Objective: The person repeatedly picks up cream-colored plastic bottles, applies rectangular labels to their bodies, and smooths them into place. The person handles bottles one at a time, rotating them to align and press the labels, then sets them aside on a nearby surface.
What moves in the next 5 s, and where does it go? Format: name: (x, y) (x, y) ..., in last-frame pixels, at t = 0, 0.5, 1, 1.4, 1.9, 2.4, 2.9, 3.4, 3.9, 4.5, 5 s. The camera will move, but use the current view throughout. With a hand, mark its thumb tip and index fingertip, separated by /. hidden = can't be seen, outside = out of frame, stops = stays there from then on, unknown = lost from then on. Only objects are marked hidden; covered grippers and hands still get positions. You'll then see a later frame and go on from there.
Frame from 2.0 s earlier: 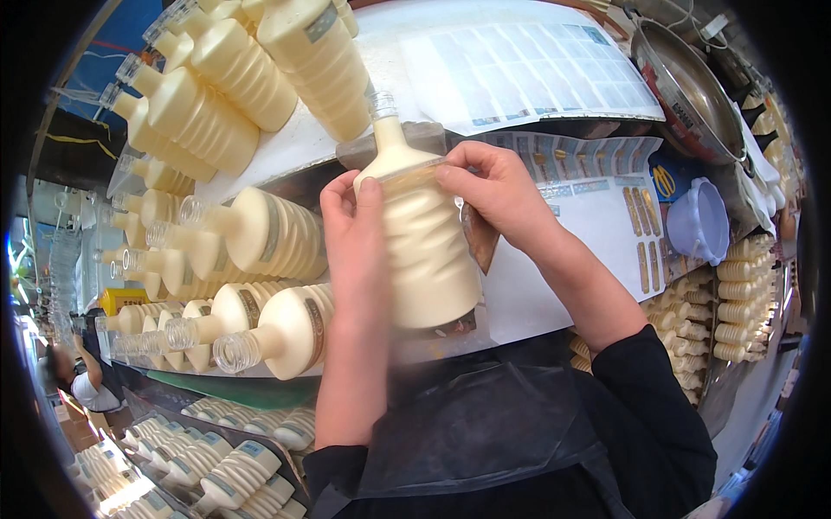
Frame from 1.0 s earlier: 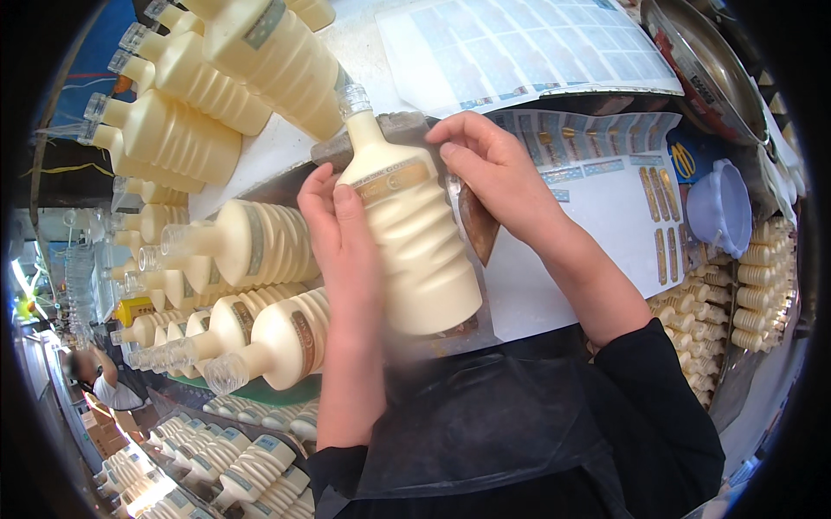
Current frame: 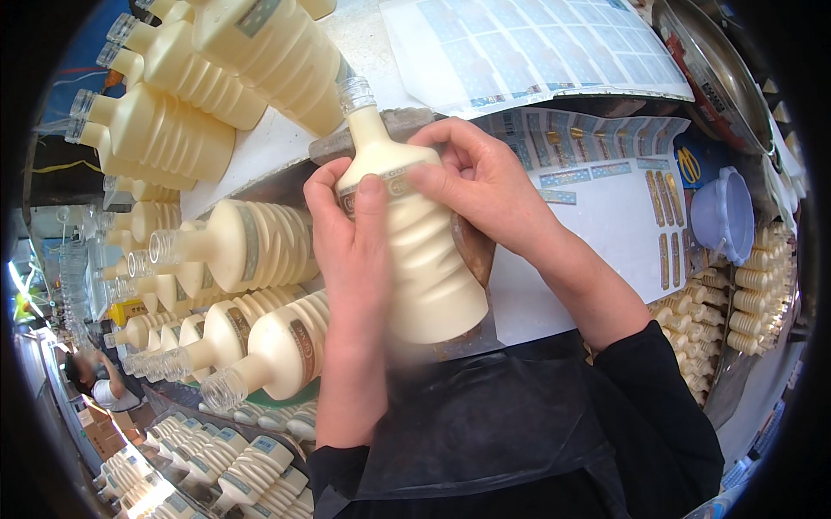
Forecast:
brown squeegee card: (476, 250) (476, 248) (479, 235) (474, 243) (473, 240) (431, 185) (477, 148) (481, 250) (477, 257) (488, 262) (475, 261)
gold strip label: (391, 183) (391, 183) (393, 185) (392, 185) (393, 183) (393, 181) (393, 179) (397, 187) (398, 190) (407, 200) (404, 192)
right hand: (409, 176)/(416, 152) (414, 166)/(414, 153) (421, 156)/(413, 150) (416, 161)/(412, 155) (419, 161)/(410, 155) (451, 163)/(443, 126) (491, 140)/(485, 115) (414, 187)/(427, 147) (411, 191)/(429, 144) (424, 193)/(439, 143) (416, 189)/(434, 144)

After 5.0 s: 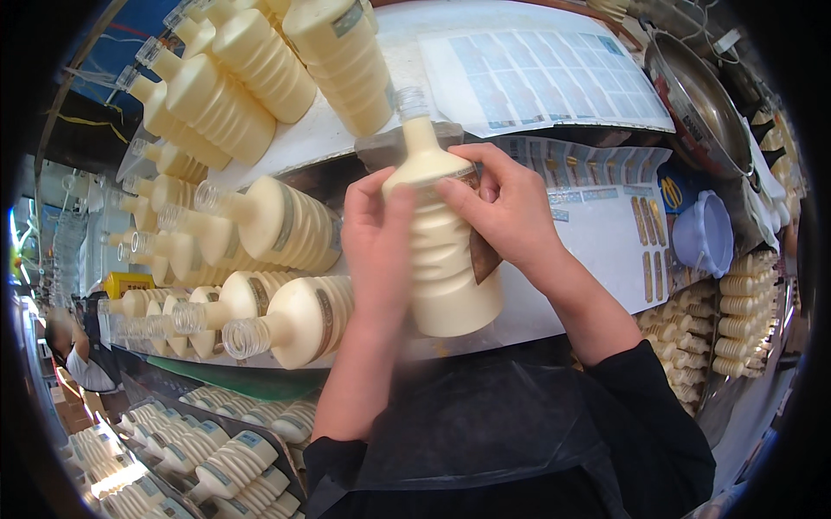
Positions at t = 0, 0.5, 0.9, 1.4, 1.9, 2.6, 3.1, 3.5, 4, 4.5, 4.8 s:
brown squeegee card: (484, 253) (481, 242) (477, 241) (465, 158) (449, 145) (422, 125) (409, 137) (408, 138) (477, 130) (405, 137) (423, 135)
gold strip label: (430, 189) (419, 185) (417, 185) (418, 186) (424, 187) (428, 181) (420, 185) (424, 184) (428, 183) (410, 187) (416, 185)
left hand: (396, 184)/(394, 171) (375, 177)/(389, 174) (377, 168)/(389, 175) (376, 173)/(390, 172) (346, 180)/(391, 169) (337, 183)/(395, 164) (346, 187)/(401, 161) (388, 182)/(402, 166) (399, 195)/(383, 170) (468, 236)/(397, 185) (468, 233)/(406, 185)
right hand: (441, 186)/(456, 154) (438, 174)/(445, 161) (429, 172)/(447, 162) (466, 147)/(456, 138) (434, 229)/(417, 217) (429, 119)/(427, 81) (424, 134)/(420, 103) (425, 139)/(418, 105) (480, 131)/(480, 100) (420, 140)/(417, 107) (376, 141)/(377, 131)

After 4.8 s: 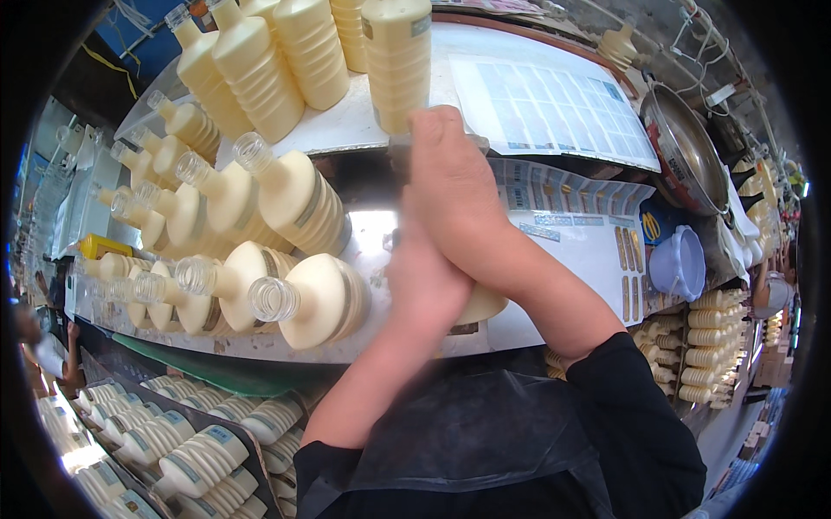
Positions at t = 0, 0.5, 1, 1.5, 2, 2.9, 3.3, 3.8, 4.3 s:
cream ribbed bottle: (452, 249) (454, 232) (448, 233) (446, 230) (449, 234) (448, 232) (440, 233) (433, 232) (432, 237)
brown squeegee card: (455, 142) (476, 145) (485, 127) (480, 146) (497, 176) (491, 187) (511, 172) (532, 154) (601, 130)
gold strip label: (438, 187) (447, 186) (440, 185) (441, 188) (444, 188) (443, 187) (432, 188) (425, 187) (422, 197)
left hand: (481, 236)/(428, 186) (481, 262)/(423, 183) (465, 254)/(395, 179) (467, 254)/(403, 178) (463, 257)/(416, 206) (468, 258)/(403, 181) (456, 254)/(386, 188) (439, 268)/(382, 206) (438, 285)/(382, 221)
right hand: (420, 137)/(418, 129) (486, 149)/(489, 120) (491, 132)/(494, 106) (488, 153)/(494, 124) (497, 191)/(497, 170) (500, 180)/(501, 163) (469, 223)/(469, 202) (548, 144)/(538, 137) (608, 107)/(605, 107)

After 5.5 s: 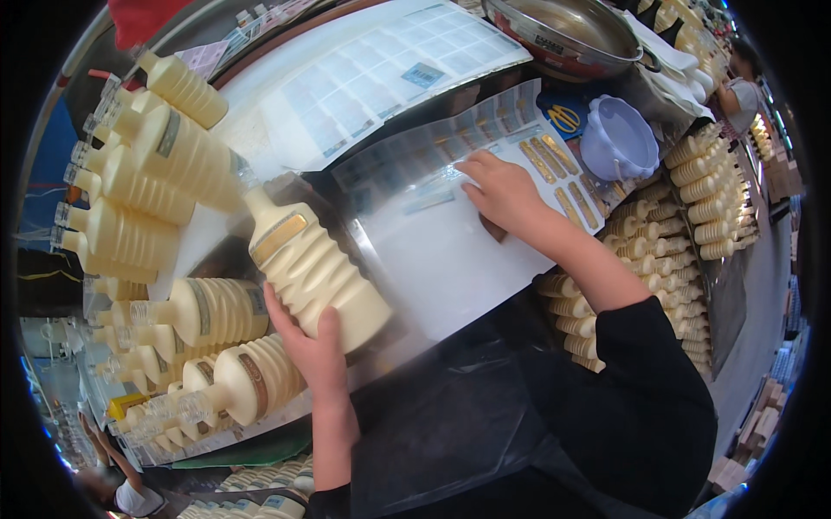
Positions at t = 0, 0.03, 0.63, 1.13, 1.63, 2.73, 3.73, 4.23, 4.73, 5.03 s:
brown squeegee card: (493, 226) (488, 222) (472, 229) (454, 237) (423, 358) (432, 333) (432, 341) (431, 344) (436, 330) (436, 337)
gold strip label: (279, 236) (279, 236) (285, 237) (287, 226) (285, 224) (289, 219) (288, 219) stops
pale blue strip label: hidden hidden hidden (397, 200) (356, 308) stops
left hand: (329, 310)/(269, 281) (329, 309)/(269, 281) (335, 310)/(273, 283) (347, 329)/(292, 294) (323, 313)/(294, 287) (333, 317)/(301, 293) (332, 313)/(295, 293) (337, 314)/(297, 292) (314, 327)/(297, 296) (317, 328)/(298, 298)
right hand: (467, 188)/(458, 172) (462, 180)/(451, 164) (435, 142)/(433, 140) (411, 186)/(405, 182) (370, 306)/(372, 303) (370, 303)/(374, 277) (362, 306)/(375, 266) (362, 314)/(378, 273) (377, 287)/(370, 265) (378, 294)/(367, 266)

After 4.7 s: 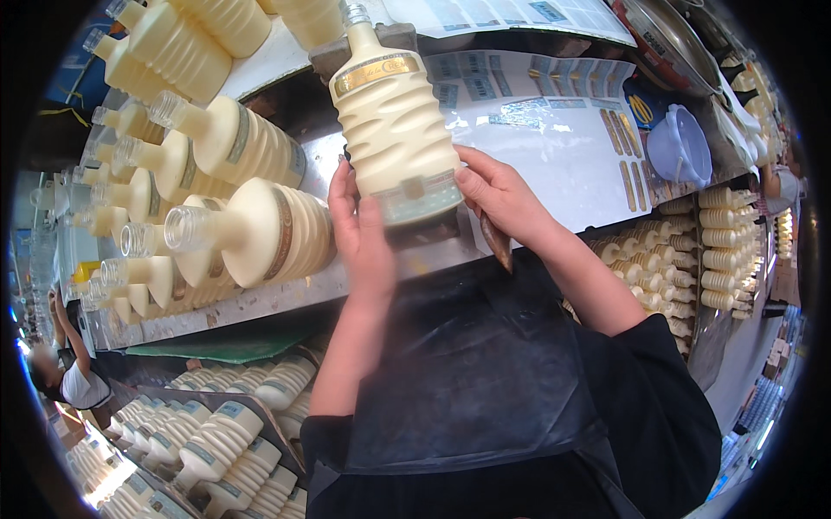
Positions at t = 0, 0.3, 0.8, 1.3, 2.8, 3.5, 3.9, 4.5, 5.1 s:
brown squeegee card: (495, 239) (491, 247) (489, 245) (475, 231) (498, 237) hidden hidden (506, 237) (492, 201)
left hand: (367, 192)/(349, 159) (369, 194)/(351, 160) (375, 191)/(351, 159) (401, 193)/(345, 160) (394, 207)/(347, 169) (415, 211)/(353, 170) (415, 212)/(353, 171) (365, 204)/(339, 167) (357, 188)/(350, 159)
right hand: (454, 169)/(440, 153) (449, 179)/(437, 154) (446, 173)/(437, 149) (424, 171)/(453, 110) (452, 172)/(443, 150) (459, 212)/(428, 187) (454, 221)/(425, 186) (470, 167)/(463, 148) (478, 147)/(460, 153)

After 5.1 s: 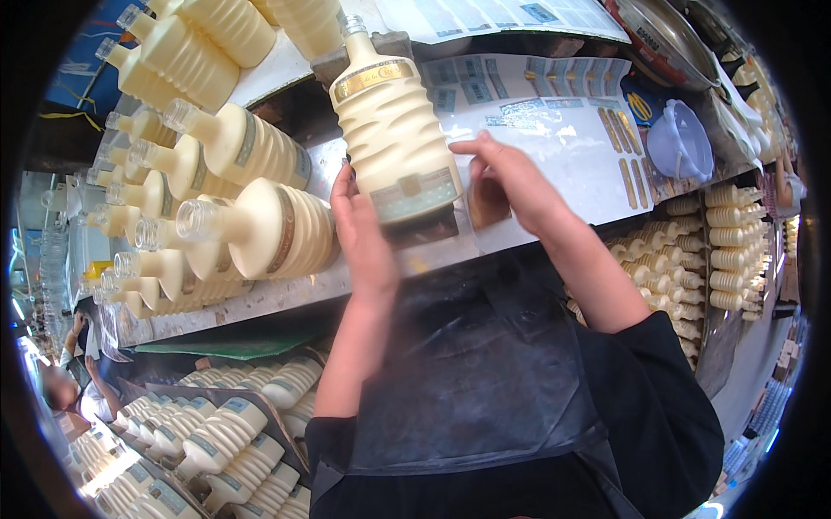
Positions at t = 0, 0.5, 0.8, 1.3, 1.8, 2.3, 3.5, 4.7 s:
brown squeegee card: (488, 201) (457, 210) (472, 205) (462, 187) (440, 196) (485, 185) (481, 179) (467, 162)
pale blue strip label: (412, 195) (408, 198) (406, 197) (431, 189) (429, 188) (428, 188) (424, 188) (425, 172)
left hand: (356, 191)/(351, 164) (371, 196)/(347, 169) (415, 216)/(355, 176) (432, 210)/(376, 169) (436, 206)/(382, 167) (422, 217)/(363, 177) (380, 188)/(358, 175) (392, 165)/(372, 158)
right hand: (472, 149)/(456, 155) (462, 193)/(468, 174) (477, 190)/(477, 170) (468, 182)/(466, 164) (454, 192)/(451, 172) (489, 165)/(490, 149) (484, 160)/(485, 146) (480, 168)/(478, 151)

